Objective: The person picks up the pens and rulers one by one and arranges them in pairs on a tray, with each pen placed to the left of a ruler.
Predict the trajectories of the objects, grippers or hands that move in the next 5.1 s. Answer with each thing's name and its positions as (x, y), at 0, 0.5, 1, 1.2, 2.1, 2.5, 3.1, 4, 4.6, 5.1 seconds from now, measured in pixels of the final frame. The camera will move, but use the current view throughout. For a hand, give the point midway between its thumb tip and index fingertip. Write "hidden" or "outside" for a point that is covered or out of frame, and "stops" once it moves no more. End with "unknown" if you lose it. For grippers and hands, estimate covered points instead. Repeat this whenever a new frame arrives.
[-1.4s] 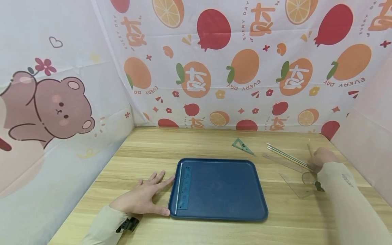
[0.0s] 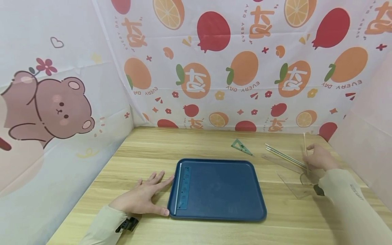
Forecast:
tan wooden pencil: (306, 153) (303, 151) (298, 152) (295, 151) (274, 151) (263, 154) (253, 164) (241, 170) (234, 173) (226, 175)
right hand: (299, 154) (295, 151) (291, 152) (288, 151) (264, 150) (254, 153) (243, 162) (229, 168) (221, 170) (214, 173)

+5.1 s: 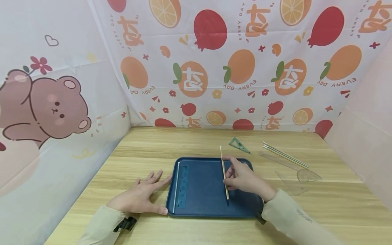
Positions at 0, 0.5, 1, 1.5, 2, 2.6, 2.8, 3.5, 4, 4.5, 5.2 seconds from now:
tan wooden pencil: (224, 173) (216, 176) (209, 179) (202, 182) (197, 183) (195, 184) (194, 185) (191, 185) stops
right hand: (212, 171) (204, 175) (196, 177) (189, 180) (184, 181) (182, 182) (182, 182) (178, 183) stops

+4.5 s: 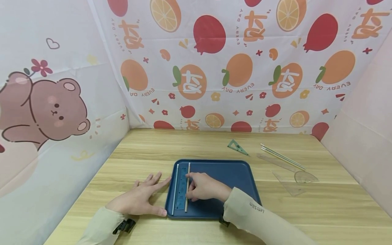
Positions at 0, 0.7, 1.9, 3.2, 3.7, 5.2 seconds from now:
right hand: (175, 186) (178, 187) (208, 177) (254, 174) (267, 173) (284, 180)

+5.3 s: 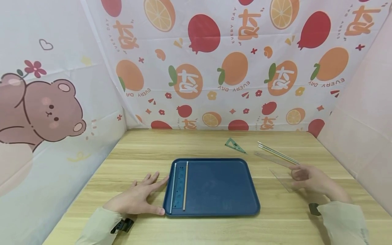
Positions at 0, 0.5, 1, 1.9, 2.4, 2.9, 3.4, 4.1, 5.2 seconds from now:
right hand: (282, 177) (278, 183) (277, 185) (276, 185) (273, 185) (270, 181) (266, 177) (263, 176) (263, 176)

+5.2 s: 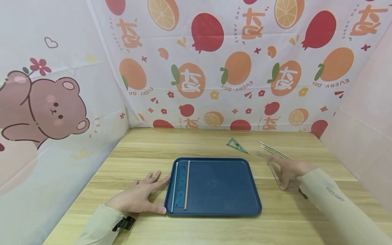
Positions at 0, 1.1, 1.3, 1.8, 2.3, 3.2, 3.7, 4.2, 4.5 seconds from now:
clear triangle ruler: (282, 179) (282, 174) (282, 172) (281, 169) (279, 167) (271, 166) (262, 165) (253, 167) (248, 168)
right hand: (265, 176) (267, 169) (269, 169) (268, 167) (267, 163) (259, 160) (251, 158) (242, 159) (238, 160)

